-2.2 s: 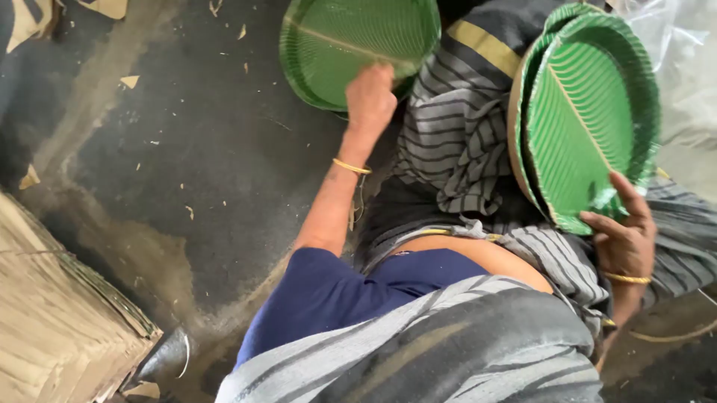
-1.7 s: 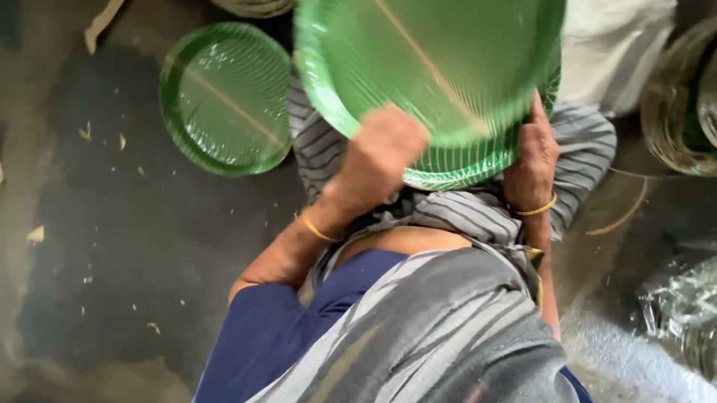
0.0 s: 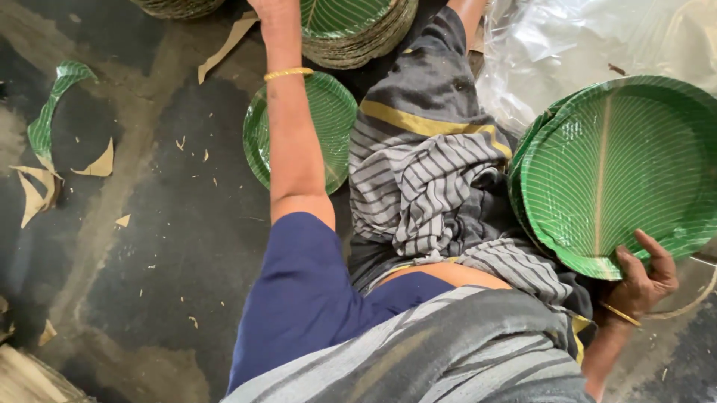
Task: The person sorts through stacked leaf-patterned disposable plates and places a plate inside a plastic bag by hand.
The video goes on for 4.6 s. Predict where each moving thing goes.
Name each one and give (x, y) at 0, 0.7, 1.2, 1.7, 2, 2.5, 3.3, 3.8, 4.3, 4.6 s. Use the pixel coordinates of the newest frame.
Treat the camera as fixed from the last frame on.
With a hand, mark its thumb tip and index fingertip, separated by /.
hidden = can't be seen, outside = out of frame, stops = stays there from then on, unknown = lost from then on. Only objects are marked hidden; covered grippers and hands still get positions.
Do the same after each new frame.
stack of green leaf-patterned plates: (614, 179) (614, 179) (613, 180) (617, 180) (616, 181) (616, 186) (605, 184) (573, 188) (634, 154) (642, 146)
green leaf-patterned plate: (622, 177) (622, 178) (620, 179) (625, 178) (623, 180) (623, 185) (602, 188) hidden hidden hidden
small bunch of green leaf-patterned plates: (336, 9) (308, 16) (301, 13) (294, 9) (297, 15) (288, 13) (618, 92) (655, 191) (565, 125) (561, 128)
left hand: (350, 1)/(352, 3) (365, 32)/(369, 21) unknown
right hand: (623, 257)/(637, 238) (626, 256)/(639, 240) (623, 256)/(638, 240) (632, 260)/(647, 245) (628, 263)/(644, 246) (628, 263)/(642, 247) (617, 238)/(638, 217) (627, 255)/(627, 239) (589, 202)/(604, 166) (584, 192)/(599, 163)

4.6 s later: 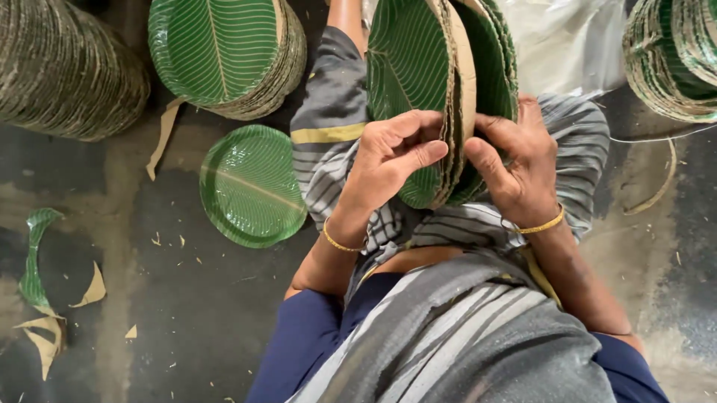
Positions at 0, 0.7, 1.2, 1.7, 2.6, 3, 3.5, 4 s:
stack of green leaf-patterned plates: (491, 84) (488, 86) (489, 95) (484, 93) (456, 99) (448, 105) (445, 91) (574, 143)
small bunch of green leaf-patterned plates: (420, 95) (422, 96) (412, 104) (417, 104) (388, 110) (383, 112) (385, 103) (533, 64)
left hand: (442, 146)/(450, 120) (432, 156)/(443, 137) (402, 162)/(401, 139) (446, 154)/(439, 148) (435, 164)/(431, 150) (405, 156)/(407, 145) (443, 187)/(431, 131) (463, 139)/(482, 121)
right hand: (463, 144)/(466, 113) (438, 168)/(463, 134) (439, 182)/(463, 144) (436, 193)/(467, 153) (423, 191)/(445, 157) (432, 171)/(447, 163) (437, 149)/(444, 154) (636, 179)/(662, 134)

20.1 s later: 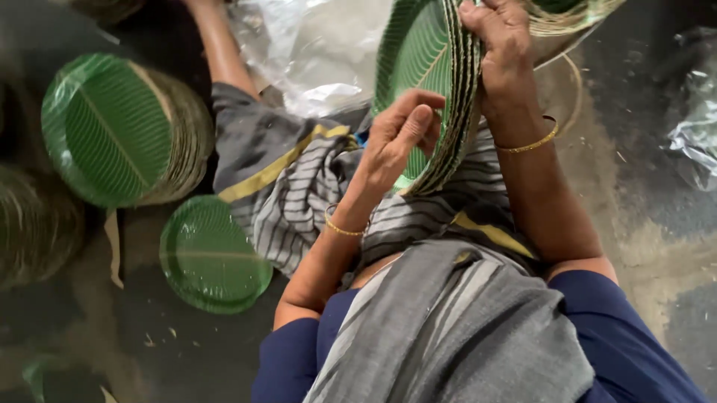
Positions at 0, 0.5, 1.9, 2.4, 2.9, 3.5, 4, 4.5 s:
stack of green leaf-patterned plates: (435, 84) (427, 82) (519, 97) (477, 71) (450, 69) (461, 79) stops
clear plastic bag: hidden hidden (305, 41) (305, 41) (364, 58) (426, 76) (437, 77) (475, 44)
left hand: (432, 116)/(438, 104) (410, 123)/(422, 119) (373, 133)/(358, 114) (294, 40)/(253, 27) unknown
right hand: (470, 9)/(458, 13) (444, 0)/(440, 12) (549, 134)/(570, 80) (422, 119)/(446, 47) (397, 113)/(420, 48) (506, 70)/(509, 58) (508, 75)/(504, 75) (528, 92)/(480, 96)

